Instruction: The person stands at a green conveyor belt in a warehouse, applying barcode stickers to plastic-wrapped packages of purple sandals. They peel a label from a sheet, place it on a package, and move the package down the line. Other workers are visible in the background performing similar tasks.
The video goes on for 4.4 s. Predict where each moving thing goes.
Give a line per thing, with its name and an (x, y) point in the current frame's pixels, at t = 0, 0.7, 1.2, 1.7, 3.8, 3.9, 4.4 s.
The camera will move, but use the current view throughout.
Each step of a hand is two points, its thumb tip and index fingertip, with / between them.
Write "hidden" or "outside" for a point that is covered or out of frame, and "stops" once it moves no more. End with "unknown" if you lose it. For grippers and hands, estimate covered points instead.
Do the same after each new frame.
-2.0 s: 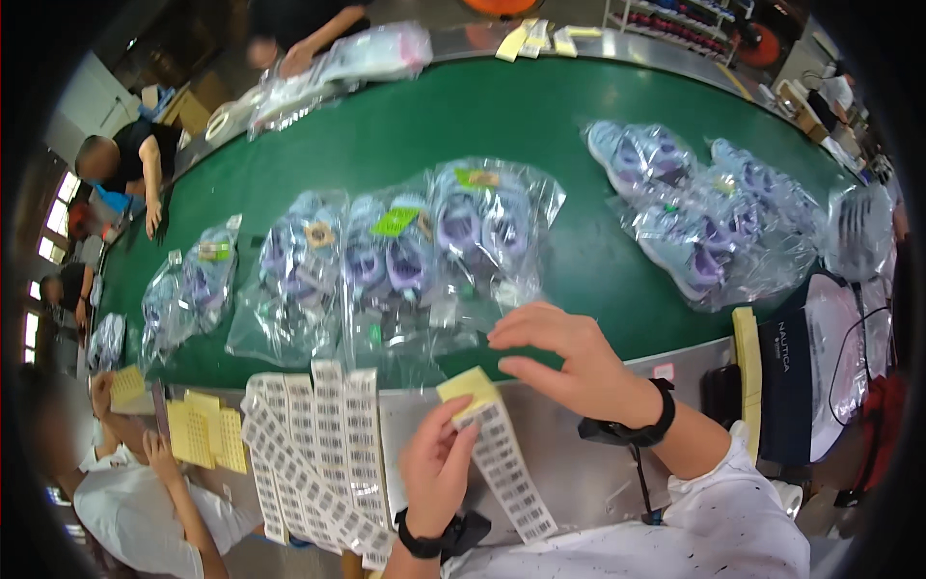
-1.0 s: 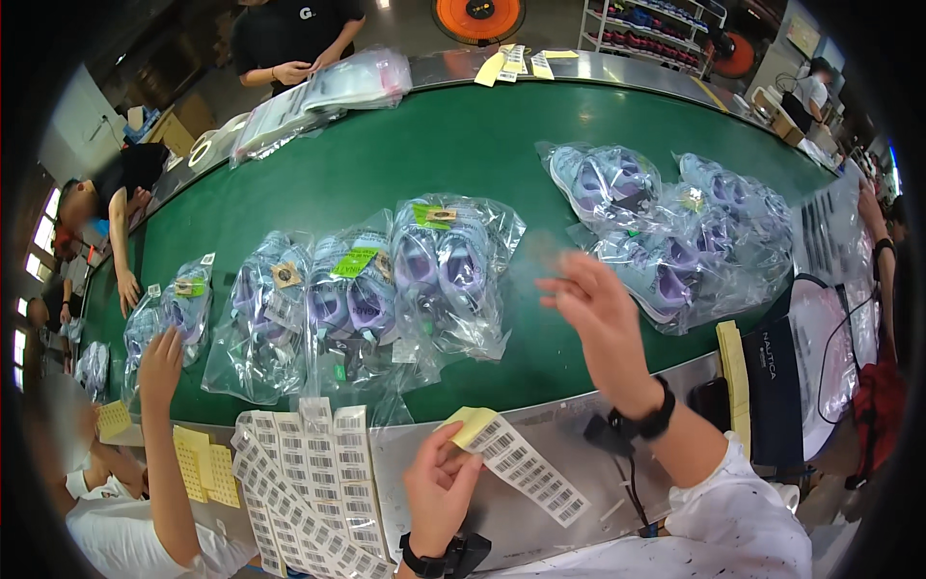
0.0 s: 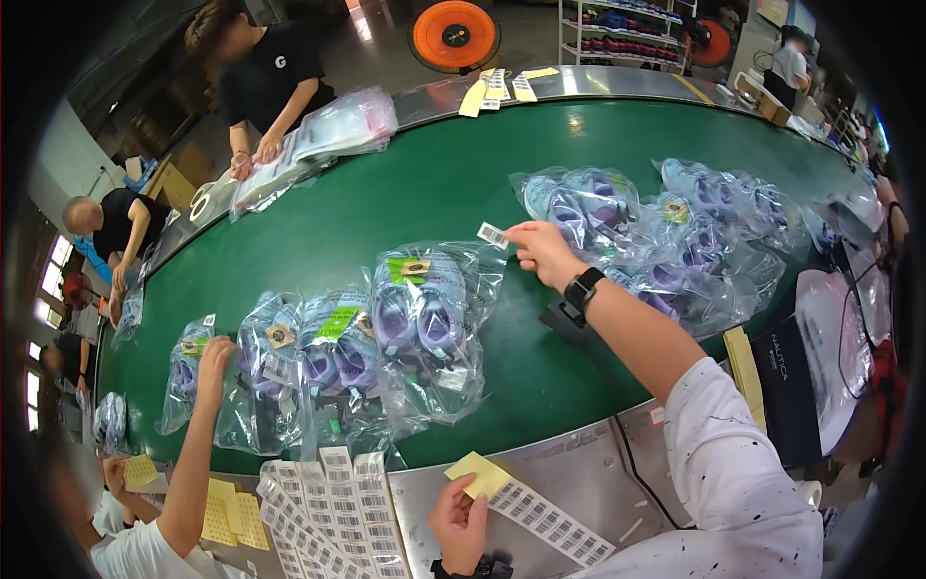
barcode label strip with yellow backing: (531, 508) (540, 506) (544, 494) (545, 499) (552, 489) (545, 493) (560, 484)
bagged pair of purple sandals: (579, 206) (579, 206) (562, 212) (460, 282) stops
white barcode sticker: (493, 234) (479, 257) (482, 256) hidden hidden hidden hidden
white barcode sticker: hidden hidden hidden hidden (538, 441) (510, 252) (505, 190)
left hand: (481, 497)/(472, 476) (491, 495)/(483, 474) (512, 484)/(477, 459) (499, 487)/(480, 468) (523, 469)/(498, 442) (517, 476)/(492, 452) (532, 472)/(514, 450)
right hand: (508, 235)/(510, 234) (492, 256)/(502, 249) (565, 202)/(568, 172) (545, 341)/(542, 290) (556, 404)/(558, 397) (540, 240)/(541, 237) (510, 184)/(512, 184)

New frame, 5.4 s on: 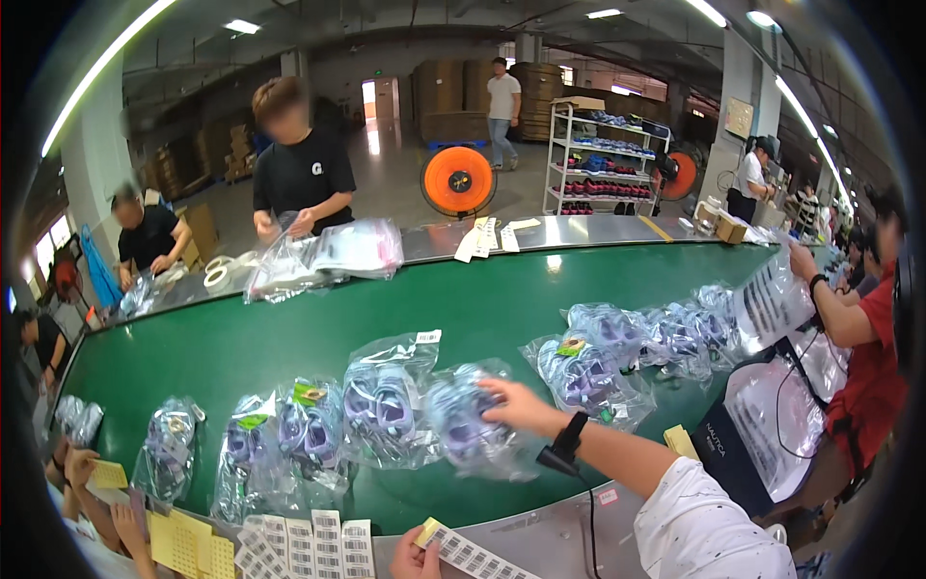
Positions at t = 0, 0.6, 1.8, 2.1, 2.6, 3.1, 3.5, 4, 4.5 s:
barcode label strip with yellow backing: (470, 556) (487, 573) (507, 569) (510, 568) (517, 566) (523, 555) (521, 562) (519, 560) (525, 549)
bagged pair of purple sandals with white tag: (472, 417) (454, 429) stops
bagged pair of purple sandals with green tag: (582, 373) (582, 373) (582, 373) (582, 373) (582, 373) (558, 382) (471, 401) stops
white barcode sticker: hidden hidden (519, 341) (496, 366) (493, 378) (491, 375) hidden hidden hidden
left hand: (435, 544)/(427, 528) (444, 553)/(436, 540) (462, 558)/(447, 541) (466, 557)/(450, 542) (476, 555)/(458, 539) (488, 550)/(460, 533) (489, 555)/(472, 540) (481, 549)/(472, 536) (513, 541)/(492, 522)
right hand: (486, 419)/(478, 389) (460, 544)/(461, 539) (507, 379)/(515, 352) (502, 360)/(503, 360) (500, 369)/(498, 355) (570, 401)/(572, 395) (470, 436)/(472, 424) (509, 530)/(505, 524) (518, 527)/(522, 523)

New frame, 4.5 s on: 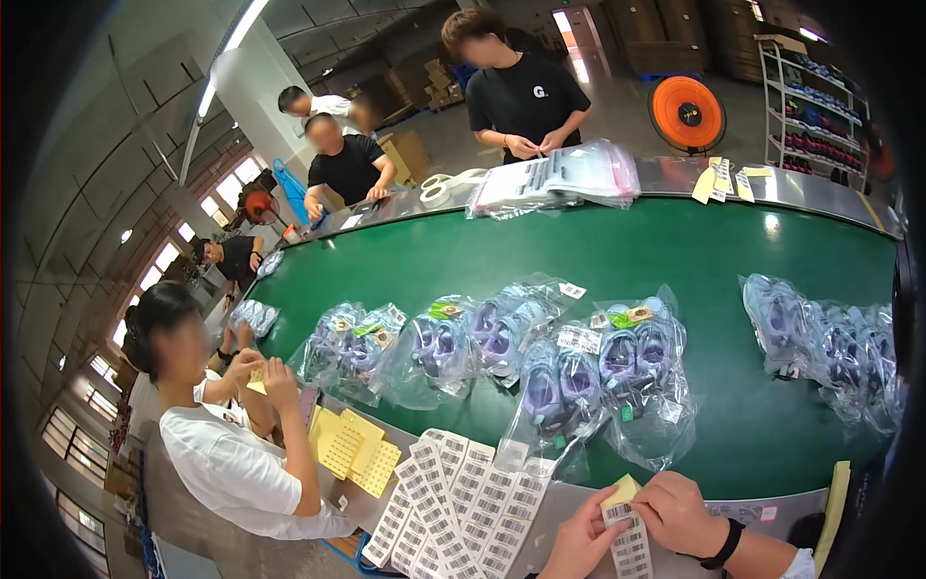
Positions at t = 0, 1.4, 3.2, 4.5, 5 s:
barcode label strip with yellow backing: (628, 536) (632, 551) (687, 545) (726, 526) (732, 542)
left hand: (624, 522)/(617, 493) (613, 524)/(606, 504) (669, 534)/(658, 504) (716, 522)/(714, 500) (718, 531)/(719, 515)
right hand: (636, 510)/(642, 507) (687, 285)/(689, 285) (714, 515)/(716, 506) (744, 506)/(744, 493) (745, 520)/(746, 504)

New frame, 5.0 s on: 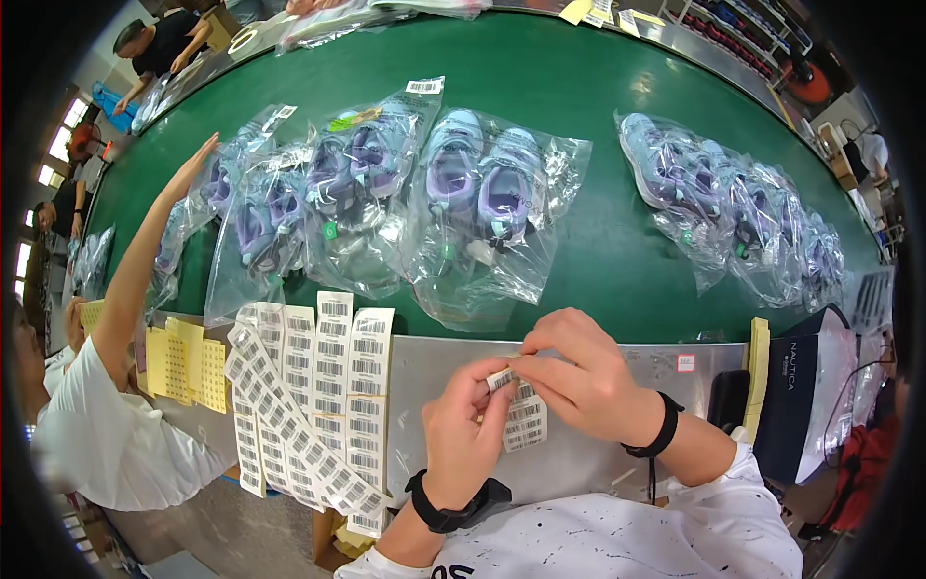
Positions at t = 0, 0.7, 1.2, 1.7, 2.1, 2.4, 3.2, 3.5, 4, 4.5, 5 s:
barcode label strip with yellow backing: (522, 410) (541, 391) (565, 403) (581, 407) (594, 408) (597, 392) (616, 387) (592, 391) (597, 392) (605, 391) (613, 392)
white barcode sticker: (501, 378) (526, 374) (545, 378) (562, 379) (577, 379) (587, 374) (627, 231) (636, 179) (553, 147) (541, 155) (556, 145)
left hand: (504, 388)/(499, 365) (531, 384)/(521, 353) (550, 387)/(541, 357) (568, 388)/(557, 357) (582, 390)/(573, 358) (587, 392)/(577, 354) (596, 388)/(584, 350) (574, 376)/(551, 348) (582, 379)/(557, 351) (589, 379)/(565, 350) (596, 377)/(567, 345)
right hand: (535, 380)/(525, 359) (560, 382)/(553, 362) (573, 380)/(571, 366) (584, 380)/(583, 365) (595, 380)/(600, 371) (604, 374)/(609, 362) (639, 377)/(648, 368) (634, 178)/(634, 181) (542, 144)/(543, 148) (543, 159)/(536, 144) (690, 172)/(689, 143)

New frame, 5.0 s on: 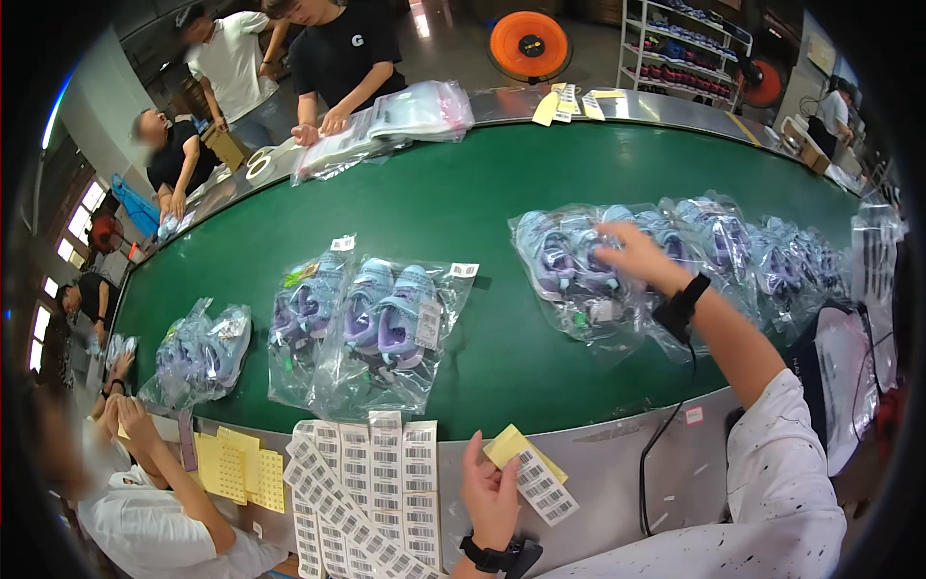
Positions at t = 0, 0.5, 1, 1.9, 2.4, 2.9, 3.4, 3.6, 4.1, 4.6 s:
barcode label strip with yellow backing: (532, 473) (516, 482) (537, 475) (566, 481) (577, 482) (585, 484) (592, 486) (592, 487) (607, 482) (618, 459)
bagged pair of purple sandals with brown tag: (569, 258) (497, 310) stops
bagged pair of purple sandals with green tag: (658, 239) (658, 239) (658, 239) (658, 239) (658, 239) (658, 239) (658, 239) (658, 239) (635, 263) (585, 297)
white barcode sticker: hidden hidden hidden (542, 271) (563, 257) (582, 211) (538, 241) (528, 252) (539, 247) (539, 247)
left hand: (512, 462)/(482, 438) (488, 475)/(480, 459) (509, 467)/(505, 452) (553, 473)/(530, 448) (563, 472)/(547, 450) (571, 471)/(554, 449) (574, 477)/(561, 458) (575, 475)/(562, 457) (592, 468)/(582, 450) (596, 470)/(585, 458)
right hand: (592, 251)/(589, 222) (507, 396)/(496, 366) (545, 457)/(544, 446) (553, 342)/(531, 283) (562, 355)/(550, 280) (553, 241)/(556, 227) (523, 244)/(531, 246) (520, 254)/(528, 245) (637, 264)/(636, 242) (646, 433)/(647, 423)

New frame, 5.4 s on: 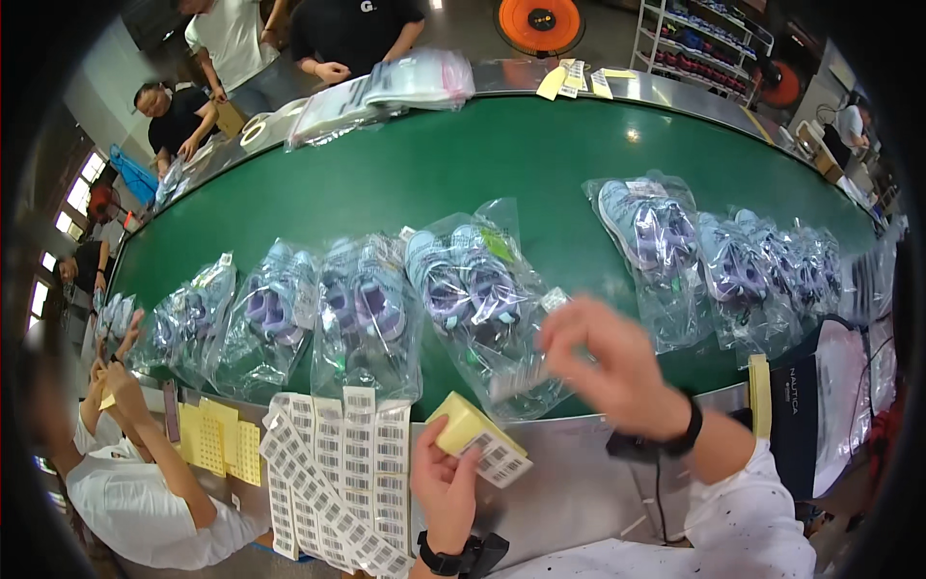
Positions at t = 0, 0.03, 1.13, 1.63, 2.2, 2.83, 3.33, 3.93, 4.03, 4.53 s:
barcode label strip with yellow backing: (482, 440) (476, 438) (524, 455) (529, 452) (563, 454) (574, 446) (587, 462) (596, 465) (600, 461) (616, 452)
bagged pair of purple sandals with white tag: (650, 227) (650, 227) (650, 227) (578, 241) (550, 259) stops
white barcode sticker: (517, 381) (518, 339) (512, 206) stops
white barcode sticker: hidden hidden hidden hidden hidden (665, 239) (622, 173) (592, 190) (596, 193) (603, 187)
left hand: (484, 451)/(457, 417) (475, 453)/(448, 421) (517, 459)/(489, 428) (521, 451)/(500, 428) (544, 453)/(539, 438) (539, 453)/(518, 427) (552, 450)/(539, 430) (562, 450)/(550, 430) (563, 450)/(551, 430) (585, 440)/(568, 415)
right hand: (553, 357)/(559, 355) (551, 323)/(558, 320) (597, 185)/(599, 165) (600, 282)/(601, 263) (582, 439)/(581, 430) (649, 256)/(644, 238) (611, 208)/(612, 183) (581, 189)/(587, 188) (581, 193)/(584, 184) (732, 243)/(729, 232)

